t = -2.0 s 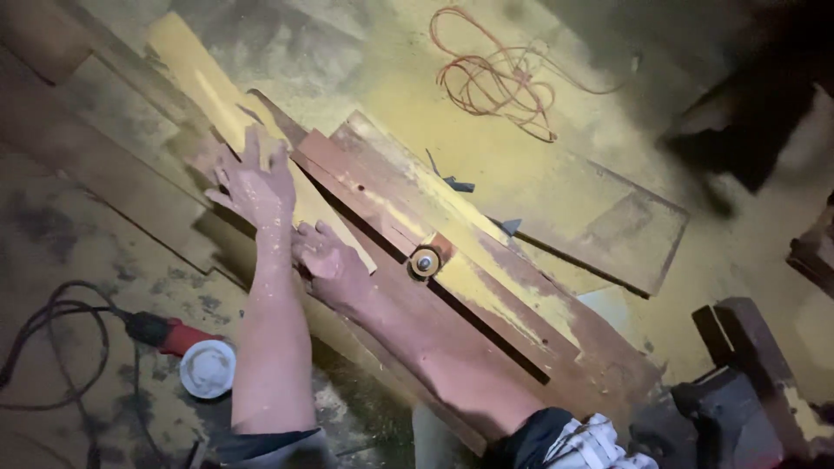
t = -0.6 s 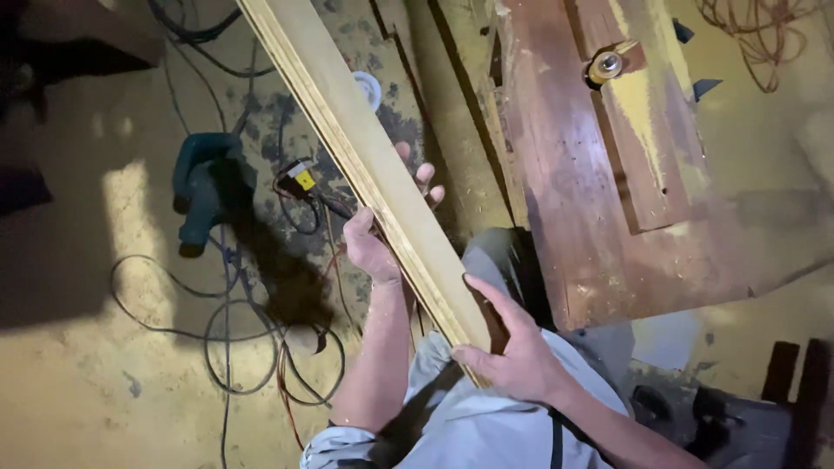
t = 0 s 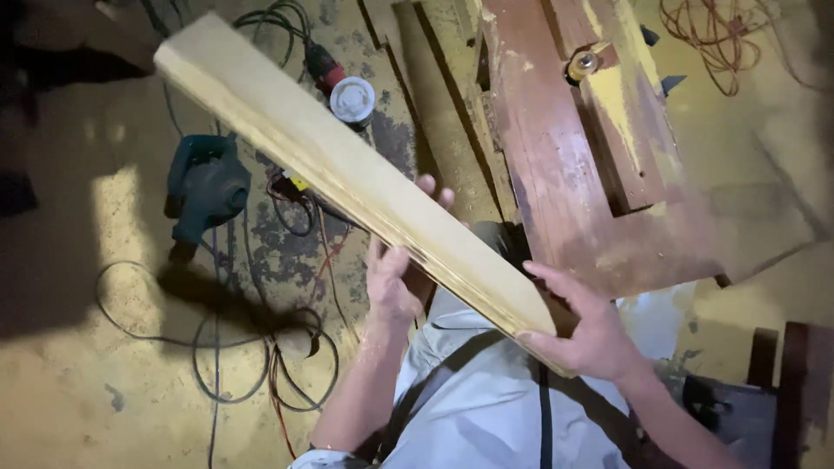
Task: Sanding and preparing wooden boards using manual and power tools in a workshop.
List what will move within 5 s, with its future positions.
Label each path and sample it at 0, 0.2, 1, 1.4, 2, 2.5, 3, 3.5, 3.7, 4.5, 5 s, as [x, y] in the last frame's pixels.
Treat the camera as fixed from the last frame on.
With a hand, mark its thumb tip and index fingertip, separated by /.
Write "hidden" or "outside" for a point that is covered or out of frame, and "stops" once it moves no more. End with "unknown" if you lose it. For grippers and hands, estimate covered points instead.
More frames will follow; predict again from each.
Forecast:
pale yellow grooved wooden board: [384, 208] [386, 237] [478, 256] [536, 268] [612, 294] [614, 269] [596, 230] [591, 211] [590, 206] [585, 187] [580, 169]
left hand: [406, 251]/[408, 184] [453, 303]/[435, 210] [551, 325]/[545, 269] [526, 259]/[513, 228] [597, 239]/[569, 198] [600, 207]/[565, 182] [579, 164]/[548, 148] [577, 145]/[547, 131] [574, 141]/[547, 128] [568, 125]/[541, 112] [561, 104]/[535, 91]
right hand: [523, 336]/[528, 268] [537, 335]/[550, 262] [535, 348]/[556, 269] [591, 365]/[581, 320] [627, 332]/[613, 347] [622, 379]/[666, 339] [608, 342]/[650, 306] [603, 323]/[643, 288] [605, 317]/[641, 283] [598, 293]/[633, 267] [590, 272]/[629, 242]

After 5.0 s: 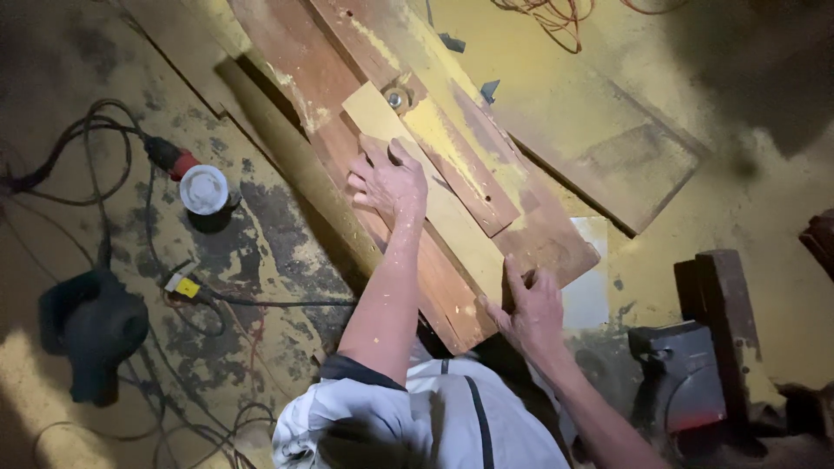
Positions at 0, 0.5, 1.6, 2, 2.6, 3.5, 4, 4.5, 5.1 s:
pale yellow grooved wooden board: [437, 202] [425, 187] [392, 139] [373, 110] [341, 71] [305, 17] [302, 6] outside outside
left hand: [394, 142]/[364, 137] [376, 119]/[346, 115] [344, 69]/[315, 69] [321, 47]/[292, 44] [291, 8]/[267, 15] [309, 27]/[279, 28] [298, 12]/[268, 13] outside outside
right hand: [483, 299]/[507, 258] [483, 305]/[469, 279] [449, 255]/[429, 237] [430, 223]/[411, 203] [389, 184]/[378, 160] [336, 116]/[333, 113] [327, 106]/[321, 99] [314, 85]/[313, 89] [254, 114]/[250, 76]

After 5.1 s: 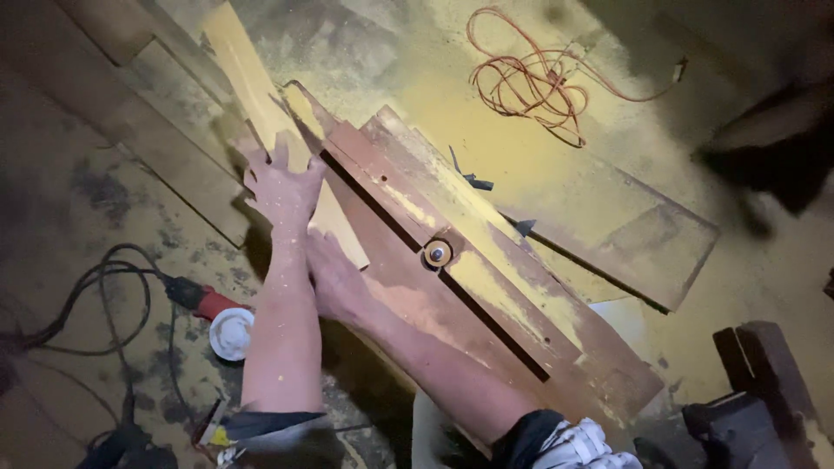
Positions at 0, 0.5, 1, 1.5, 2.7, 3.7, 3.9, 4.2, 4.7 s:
pale yellow grooved wooden board: [284, 141] [290, 301] [343, 422] [364, 428] outside outside outside outside outside
left hand: [317, 159]/[283, 134] [309, 330]/[280, 302] [361, 449]/[334, 425] [380, 468]/[355, 440] outside outside outside outside outside
right hand: [294, 285]/[286, 248] [576, 424]/[604, 421] [615, 368]/[609, 365] [642, 352]/[625, 360] [610, 380]/[632, 381] outside outside outside outside

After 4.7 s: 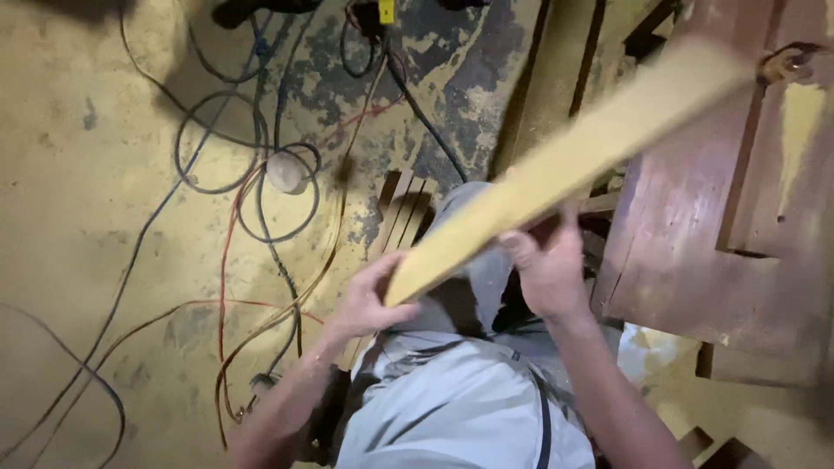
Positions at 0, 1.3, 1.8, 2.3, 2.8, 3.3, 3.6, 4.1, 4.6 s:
pale yellow grooved wooden board: [547, 185] [415, 218] stops
wooden board with brown-streaked end: hidden [396, 224] [590, 264] [651, 273] [637, 333] [657, 348] [666, 309] [675, 283] [676, 256]
left hand: [421, 314]/[408, 253] [385, 218]/[388, 230] [409, 274]/[418, 244] [633, 267]/[616, 233] [649, 273]/[631, 252] [680, 268]/[667, 216] [693, 218]/[677, 180] [712, 206]/[693, 169] [703, 188]/[692, 152]
right hand: [510, 236]/[554, 167] [517, 287]/[524, 252] [624, 271]/[608, 268] [671, 260]/[723, 209] [640, 401]/[620, 386] [651, 418]/[631, 404] [672, 382]/[654, 368] [612, 407]/[664, 380] [618, 386]/[670, 357]

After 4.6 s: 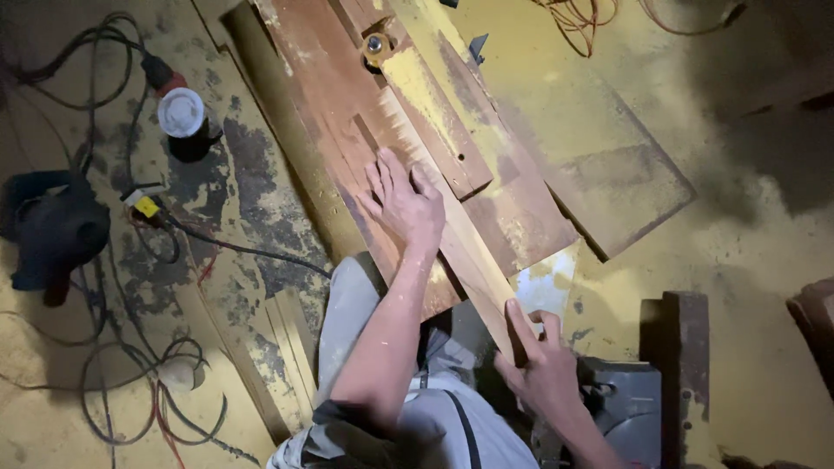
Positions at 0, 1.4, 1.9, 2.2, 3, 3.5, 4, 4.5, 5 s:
wooden board with brown-streaked end: [446, 228] [435, 206] [439, 204] [438, 205] [436, 202] [429, 193] [424, 184] [420, 169] [413, 160]
left hand: [415, 168]/[384, 151] [391, 139]/[365, 121] [387, 140]/[360, 118] [383, 139]/[359, 117] [380, 127]/[356, 108] [377, 120]/[352, 99] [372, 109]/[348, 92] [365, 96]/[341, 79] [359, 83]/[336, 70]
right hand: [502, 356]/[513, 303] [483, 329]/[490, 275] [474, 353]/[476, 330] [476, 341]/[472, 321] [477, 325]/[463, 304] [476, 317]/[459, 294] [475, 304]/[453, 283] [467, 292]/[446, 269] [459, 280]/[439, 260]

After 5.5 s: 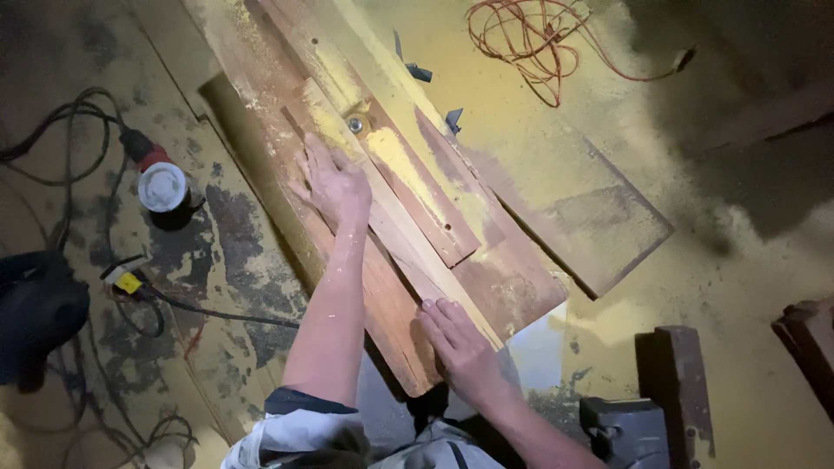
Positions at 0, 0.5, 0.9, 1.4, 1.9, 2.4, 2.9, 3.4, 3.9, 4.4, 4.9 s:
wooden board with brown-streaked end: [391, 219] [385, 210] [382, 204] [372, 195] [362, 181] [355, 173] [348, 161] [340, 151] [332, 143] [320, 120] [311, 105]
left hand: [334, 151]/[309, 136] [326, 137]/[305, 128] [324, 136]/[301, 122] [316, 127]/[293, 112] [313, 119]/[288, 105] [310, 110]/[284, 97] [302, 97]/[275, 88] [296, 90]/[269, 78] [297, 85]/[264, 66] [284, 67]/[255, 51] [274, 52]/[245, 41]
right hand: [434, 339]/[420, 316] [435, 321]/[414, 305] [436, 318]/[408, 299] [429, 303]/[401, 288] [407, 294]/[392, 278] [404, 287]/[389, 270] [398, 273]/[380, 258] [389, 261]/[374, 248] [380, 254]/[366, 239] [366, 234]/[355, 217] [351, 215]/[342, 199]

